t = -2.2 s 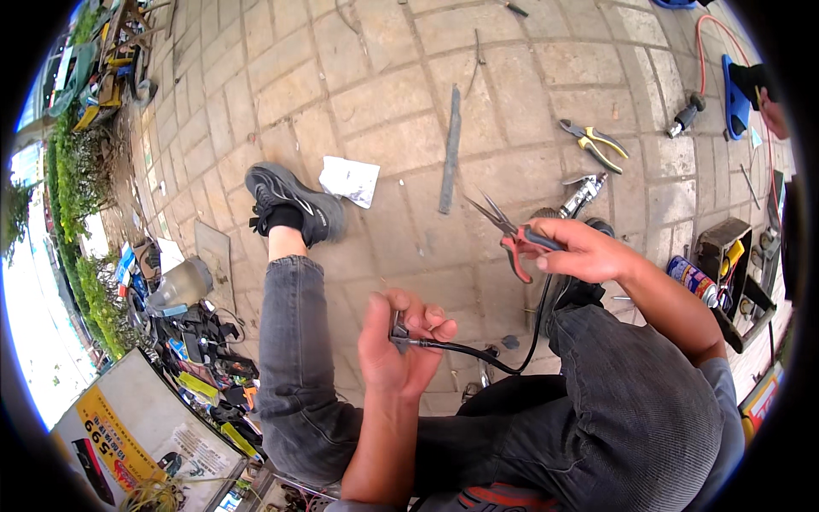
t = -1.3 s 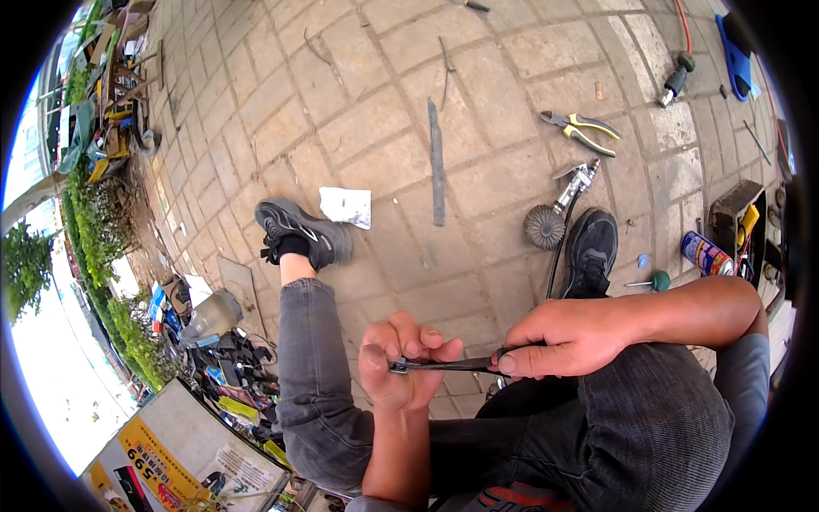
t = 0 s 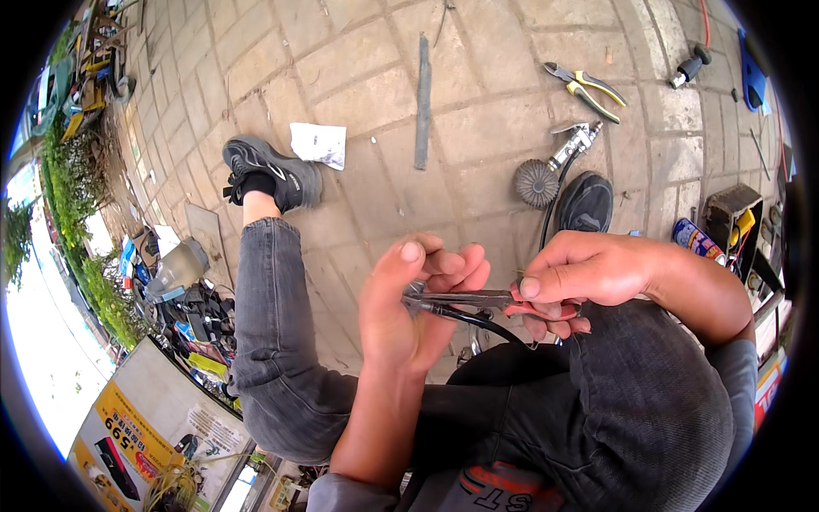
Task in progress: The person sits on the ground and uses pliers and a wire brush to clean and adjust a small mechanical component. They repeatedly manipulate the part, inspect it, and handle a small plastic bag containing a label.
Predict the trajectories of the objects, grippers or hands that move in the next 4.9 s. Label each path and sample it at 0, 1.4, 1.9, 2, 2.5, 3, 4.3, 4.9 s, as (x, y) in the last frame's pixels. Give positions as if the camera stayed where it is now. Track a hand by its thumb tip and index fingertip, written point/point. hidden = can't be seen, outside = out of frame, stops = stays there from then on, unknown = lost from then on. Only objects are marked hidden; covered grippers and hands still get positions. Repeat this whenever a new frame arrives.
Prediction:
red-handled needle-nose pliers: (504, 300) (497, 287) (495, 289) (498, 293) (490, 286) (483, 282) (449, 308) (454, 346)
metal air chuck on black hose: (415, 296) (417, 301) (418, 304) (419, 308) (403, 294) (389, 295) (381, 340) (356, 342)
left hand: (401, 243)/(429, 246) (414, 244)/(425, 247) (422, 253)/(423, 249) (427, 255)/(427, 251) (402, 245)/(398, 239) (379, 241)/(383, 238) (377, 289)/(380, 282) (336, 295)/(336, 280)
right hand: (517, 283)/(530, 332) (502, 273)/(525, 308) (507, 288)/(528, 307) (507, 290)/(529, 310) (498, 269)/(522, 308) (489, 311)/(534, 281) (488, 325)/(478, 291) (463, 371)/(490, 349)

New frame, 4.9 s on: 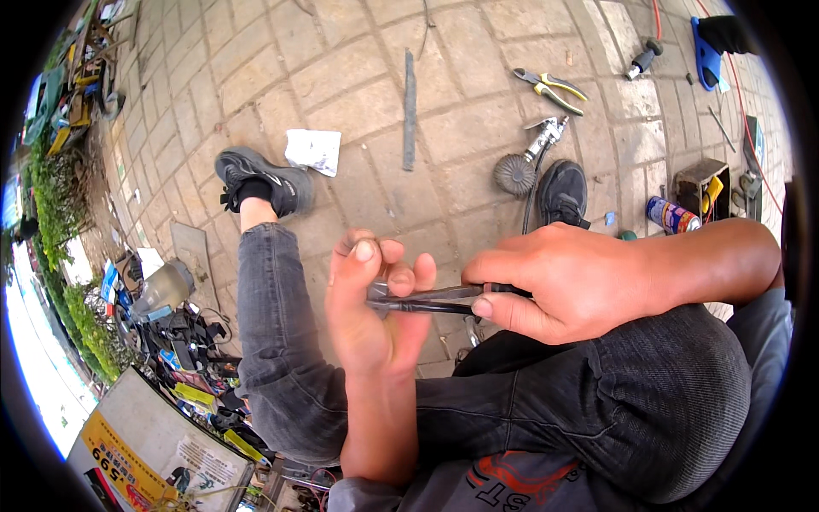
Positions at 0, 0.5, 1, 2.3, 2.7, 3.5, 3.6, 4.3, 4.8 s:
red-handled needle-nose pliers: (473, 291) (473, 306) (476, 300) (441, 301) (489, 270) (485, 190) (488, 139) (502, 139) (502, 139)
yellow-handled cutting pliers: (548, 87) (548, 87) (548, 87) (548, 87) (548, 87) (548, 87) (548, 87) (531, 81) (516, 263)
metal air chuck on black hose: (379, 297) (386, 313) (385, 315) (360, 349) (409, 386) (400, 394) (394, 396) (463, 355) (465, 359)
left hand: (360, 247)/(357, 239) (369, 267)/(364, 251) (362, 280)/(351, 249) (342, 376)/(272, 265) (490, 388)/(251, 288) (483, 408)/(228, 274) (469, 426)/(219, 271) (524, 356)/(386, 210) (530, 362)/(362, 205)
right hand: (487, 308)/(505, 292) (487, 329)/(501, 305) (484, 325)/(505, 302) (474, 330)/(473, 297) (513, 293)/(479, 259) (501, 207)/(476, 193) (491, 157)/(489, 129) (546, 108)/(545, 79) (546, 263)/(494, 235)

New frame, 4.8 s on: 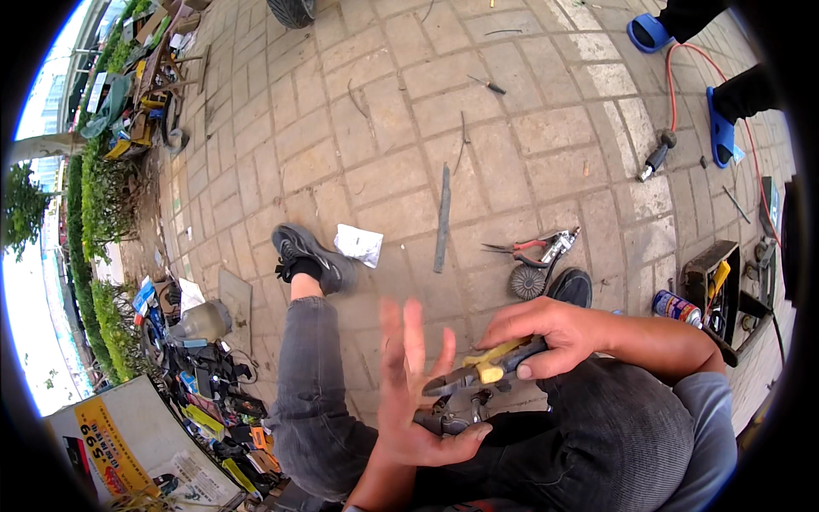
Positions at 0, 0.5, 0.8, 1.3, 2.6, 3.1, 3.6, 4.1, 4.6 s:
yellow-handled cutting pliers: (489, 366) (487, 332) (496, 297) (577, 237) (614, 266) stops
metal air chuck on black hose: (438, 421) (435, 417) (401, 362) (413, 370) (489, 483) (475, 492) (480, 471) stops
left hand: (492, 434)/(388, 331) (486, 433)/(383, 325) (379, 323)/(397, 316) (397, 351)/(411, 318) (515, 504)/(510, 458) outside/(498, 483) (461, 491)/(481, 458) (436, 490)/(471, 447) (462, 491)/(477, 455)
right hand: (518, 366)/(482, 343) (510, 349)/(479, 325) (514, 318)/(491, 301) (583, 257)/(597, 228) outside/(457, 452) outside/(486, 467) (478, 493)/(501, 460) (469, 506)/(484, 473) (465, 498)/(489, 464)

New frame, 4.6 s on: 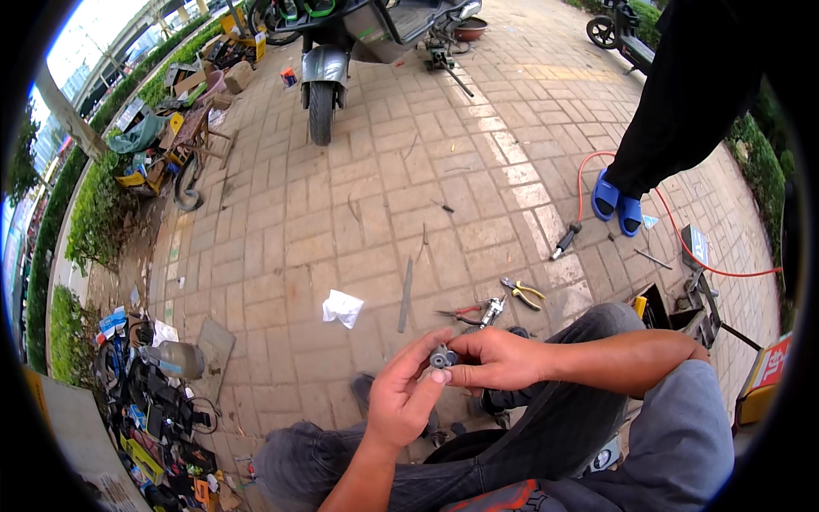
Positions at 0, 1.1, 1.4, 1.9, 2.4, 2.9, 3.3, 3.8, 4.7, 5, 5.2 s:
metal air chuck on black hose: (442, 358) (434, 341) (431, 339) (429, 340) (431, 329) (428, 335) (430, 336) (430, 335) (435, 329) (434, 333) (434, 324)
left hand: (436, 370)/(440, 334) (425, 359)/(421, 353) (418, 358)/(410, 352) (414, 355)/(406, 354) (398, 353)/(380, 337) (412, 352)/(390, 331) (419, 353)/(397, 327) (418, 350)/(402, 332) (420, 348)/(400, 332) (425, 351)/(406, 334) (430, 352)/(416, 338)
right hand: (440, 376)/(452, 380) (447, 346)/(441, 353) (445, 342)/(441, 351) (439, 347)/(441, 351) (443, 334)/(441, 339) (440, 342)/(438, 346) (441, 346)/(444, 347) (438, 342)/(436, 347) (441, 335)/(442, 346) (439, 341)/(439, 350) (440, 334)/(441, 347)

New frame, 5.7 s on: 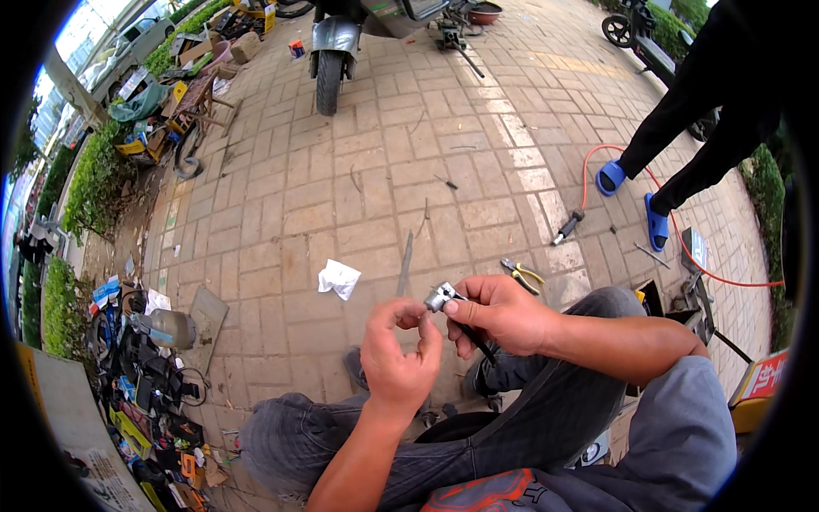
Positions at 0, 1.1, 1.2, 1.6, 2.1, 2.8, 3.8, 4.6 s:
red-handled needle-nose pliers: (453, 280) (453, 280) (453, 280) (453, 280) (453, 280) (454, 296) (491, 350) (486, 348)
metal air chuck on black hose: (440, 297) (449, 292) (448, 301) (441, 316) (408, 321) (403, 339) (415, 325) (423, 328)
left hand: (427, 318)/(405, 304) (427, 320)/(413, 300) (438, 318)/(429, 289) (445, 326)/(440, 298) (421, 324)/(417, 299) (398, 325)/(404, 321) (430, 327)/(426, 304) (428, 330)/(429, 306)
right hand: (448, 303)/(448, 318) (459, 292)/(449, 310) (461, 298)/(451, 319) (456, 312)/(459, 316) (546, 182)/(541, 164) (467, 312)/(468, 298) (503, 351)/(502, 375) (494, 344)/(494, 369)

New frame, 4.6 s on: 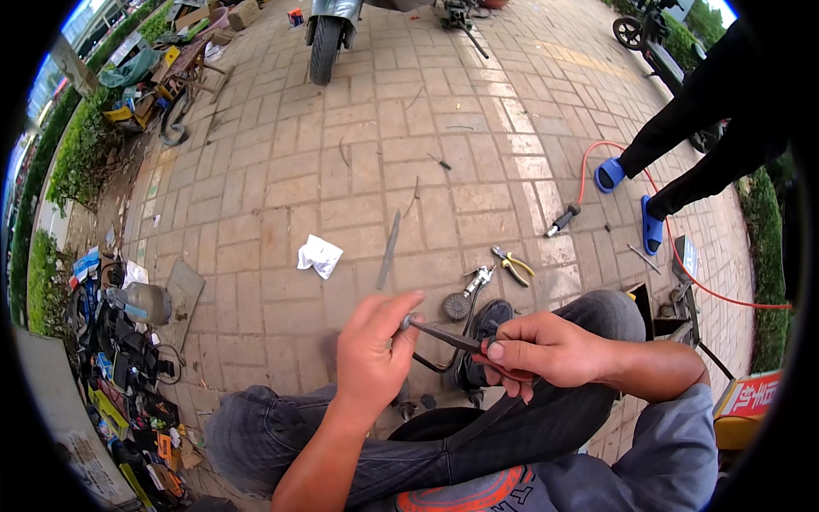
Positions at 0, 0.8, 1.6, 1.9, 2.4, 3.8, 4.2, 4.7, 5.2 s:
red-handled needle-nose pliers: (477, 347) (489, 335) (497, 305) hidden hidden (437, 303) (447, 284) (451, 345) (452, 346)
metal air chuck on black hose: (408, 321) (379, 314) (410, 327) (436, 352) (453, 371) (377, 306) (371, 301) (373, 310) (375, 311)
left hand: (414, 323)/(417, 296) (396, 313)/(391, 285) (436, 334)/(429, 291) (464, 370)/(468, 317) (478, 389)/(485, 352) (358, 301)/(389, 304) (353, 292)/(385, 291) (350, 301)/(375, 285) (350, 300)/(375, 283)
right hand: (489, 346)/(484, 371) (504, 342)/(505, 366) (508, 324)/(510, 299) (468, 356)/(429, 322) (461, 368)/(439, 357) (452, 313)/(454, 310) (457, 297)/(469, 305) (469, 353)/(478, 385) (474, 345)/(476, 384)

